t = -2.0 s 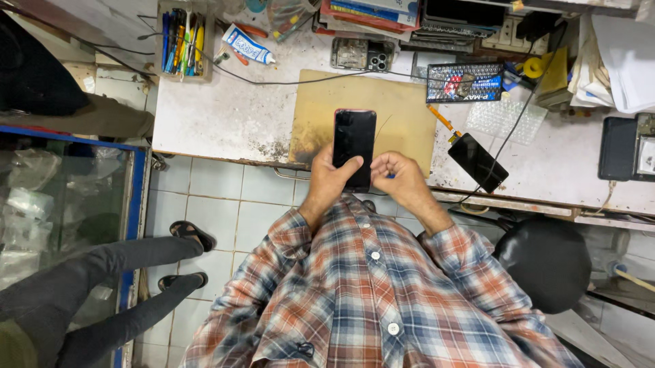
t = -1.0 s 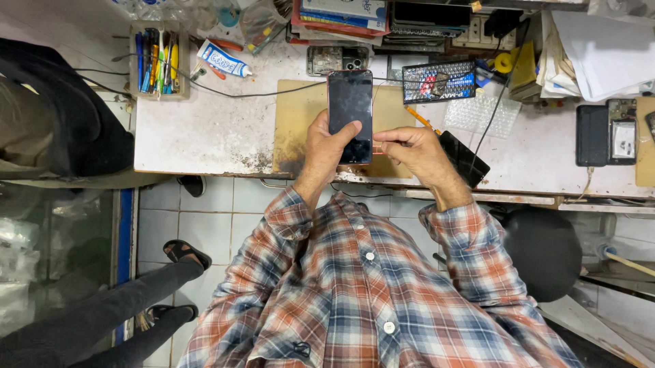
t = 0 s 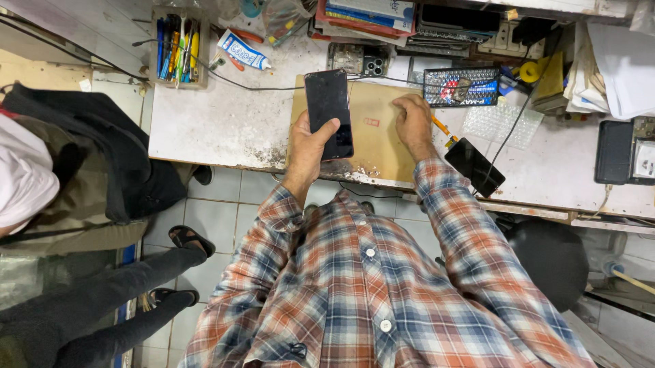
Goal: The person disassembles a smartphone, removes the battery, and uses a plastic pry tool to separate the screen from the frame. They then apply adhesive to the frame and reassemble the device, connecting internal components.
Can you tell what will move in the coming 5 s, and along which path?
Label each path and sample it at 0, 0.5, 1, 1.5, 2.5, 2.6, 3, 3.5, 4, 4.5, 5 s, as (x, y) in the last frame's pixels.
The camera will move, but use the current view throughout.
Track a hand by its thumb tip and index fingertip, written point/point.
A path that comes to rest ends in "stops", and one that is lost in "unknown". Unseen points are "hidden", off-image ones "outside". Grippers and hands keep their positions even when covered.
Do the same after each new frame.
smartphone: (329, 112) (337, 120) (319, 126) (310, 146) (332, 160) stops
blue and white glue tube: (244, 51) (244, 51) (244, 51) (244, 51) (229, 56) (232, 59) (263, 96) (279, 125) stops
small blue glue cap: hidden (390, 135) (378, 131) (396, 117) (424, 171) (422, 176) (373, 147) (336, 147) stops
left hand: (337, 122)/(333, 109) (337, 124)/(339, 120) (314, 133)/(320, 123) (325, 148)/(327, 136) (250, 63)/(258, 74) (252, 64)/(259, 75) (279, 104)/(290, 96) (295, 133)/(309, 124) (299, 135)/(312, 125) stops
right hand: (401, 114)/(395, 106) (408, 124)/(407, 107) (381, 132)/(388, 121) (393, 120)/(396, 114) (421, 176)/(425, 168) (420, 180)/(425, 172) (371, 156)/(371, 143) (334, 153)/(337, 142) (337, 155)/(339, 144) stops

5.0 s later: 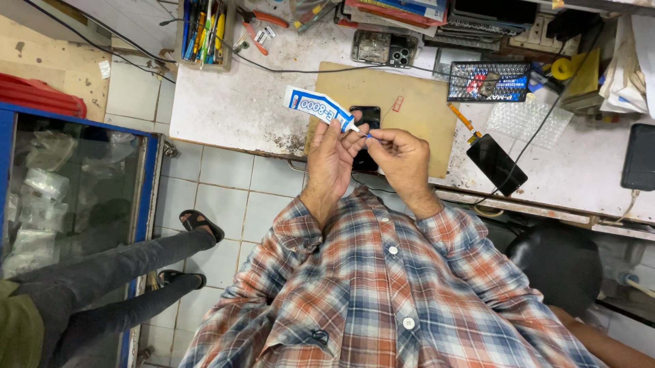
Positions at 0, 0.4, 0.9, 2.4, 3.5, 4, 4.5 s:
smartphone: (365, 139) (365, 139) (365, 139) (378, 131) (379, 127) (377, 131) (371, 130)
blue and white glue tube: (318, 106) (321, 107) (322, 105) (264, 42) stops
small blue glue cap: (368, 136) (371, 135) (371, 134) (276, 58) stops
left hand: (333, 121)/(342, 111) (334, 119)/(345, 111) (334, 118)/(347, 110) (280, 65)/(273, 61) (358, 117)/(349, 100) (363, 113)/(352, 93) (364, 114)/(348, 92)
right hand: (370, 141)/(372, 133) (371, 140)/(374, 132) (372, 139)/(374, 130) (361, 161)/(394, 123) (388, 147)/(411, 111) (390, 157)/(401, 122) (397, 153)/(393, 143)

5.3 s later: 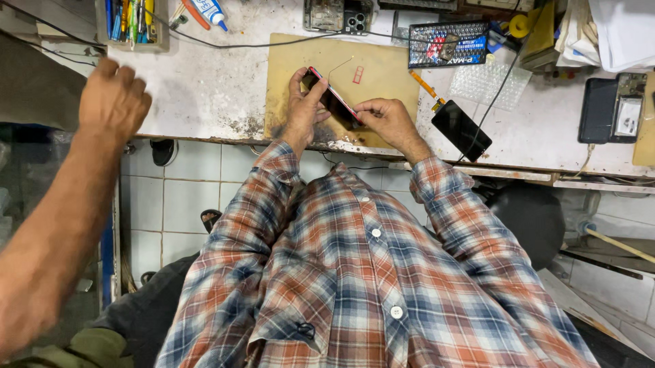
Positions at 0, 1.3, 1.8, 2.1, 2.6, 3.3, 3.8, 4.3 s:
right hand: (360, 115)/(356, 111) (358, 114)/(345, 91) (356, 113)/(342, 88) (359, 111)/(343, 87) (360, 110)/(344, 86) (360, 113)/(339, 80) (355, 110)/(345, 90) (354, 108)/(338, 67)

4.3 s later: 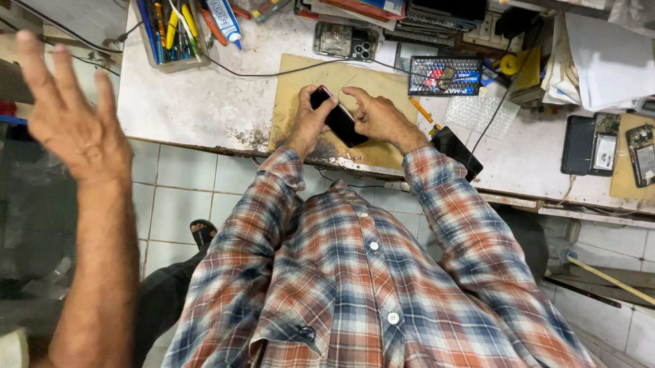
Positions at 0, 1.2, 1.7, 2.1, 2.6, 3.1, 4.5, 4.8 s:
smartphone: (339, 117) (337, 113) (353, 106) (358, 110) (362, 109) (365, 110) (348, 124) (347, 124)
left hand: (334, 100)/(319, 90) (352, 115)/(335, 84) (367, 118)/(353, 69) (364, 127)/(353, 65) (366, 131)/(365, 72) (366, 132)/(358, 68) (346, 114)/(328, 94) (347, 114)/(326, 90)
right hand: (359, 127)/(345, 89) (346, 106)/(344, 55) (366, 109)/(368, 73) (370, 122)/(368, 105) (373, 111)/(368, 95) (369, 97)/(359, 79) (374, 147)/(373, 134) (371, 150)/(369, 135)

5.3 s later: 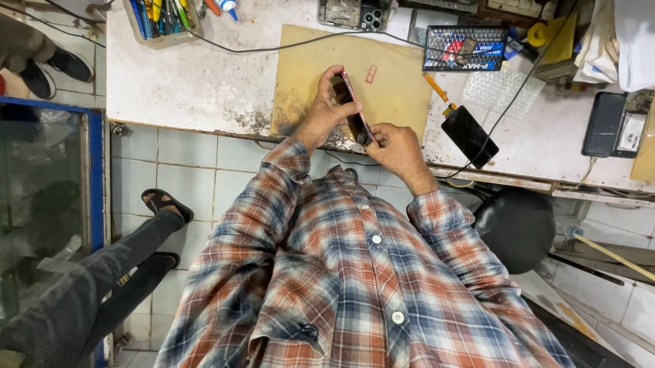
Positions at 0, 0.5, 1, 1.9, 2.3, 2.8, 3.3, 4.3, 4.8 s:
smartphone: (353, 108) (347, 107) (345, 105) (343, 109) (338, 90) (351, 97) (358, 110) (352, 114) (347, 108)
left hand: (359, 107)/(340, 68) (358, 109)/(340, 67) (355, 109)/(339, 70) (344, 106)/(331, 70) (356, 104)/(326, 47) (366, 119)/(344, 61) (364, 135)/(360, 80) (326, 91)/(333, 93) (336, 92)/(328, 75)
right hand: (370, 143)/(369, 133) (366, 140)/(364, 128) (359, 122)/(357, 111) (340, 93)/(340, 83) (351, 92)/(344, 71) (366, 109)/(363, 92) (370, 117)/(370, 105) (373, 120)/(369, 108) (377, 134)/(373, 121)

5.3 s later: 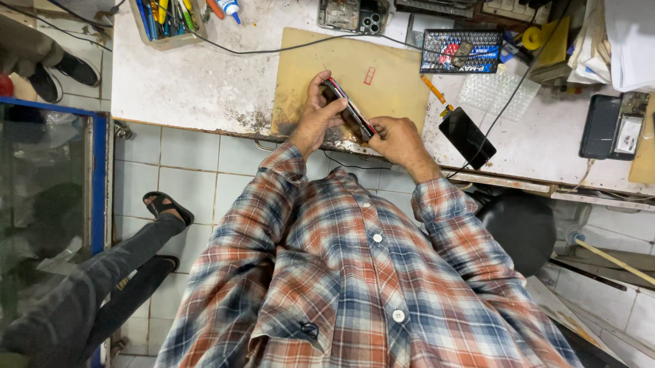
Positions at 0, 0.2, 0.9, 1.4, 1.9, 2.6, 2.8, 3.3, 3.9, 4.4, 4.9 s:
smartphone: (348, 108) (346, 110) (327, 104) (332, 102) (327, 102) (321, 109) (324, 104) (374, 122) (341, 88) (329, 79) (315, 109)
red phone back cover: (352, 105) (351, 105) (324, 110) (372, 88) (420, 79) (346, 27) (345, 14) stops
left hand: (343, 101)/(327, 73) (341, 105)/(325, 73) (312, 84)/(344, 77) (302, 78)/(339, 71) (285, 79)/(331, 71) (271, 85)/(330, 78) (276, 78)/(334, 73) (355, 92)/(380, 100) (285, 76)/(316, 49) (291, 64)/(330, 44) (266, 84)/(319, 75)
right hand: (370, 135)/(366, 121) (369, 132)/(367, 119) (342, 135)/(361, 102) (390, 117)/(386, 100) (428, 102)/(402, 99) (348, 47)/(328, 64) (357, 63)/(348, 74) (394, 97)/(391, 90) (376, 105)/(374, 105) (361, 127)/(355, 125) (405, 105)/(405, 102)

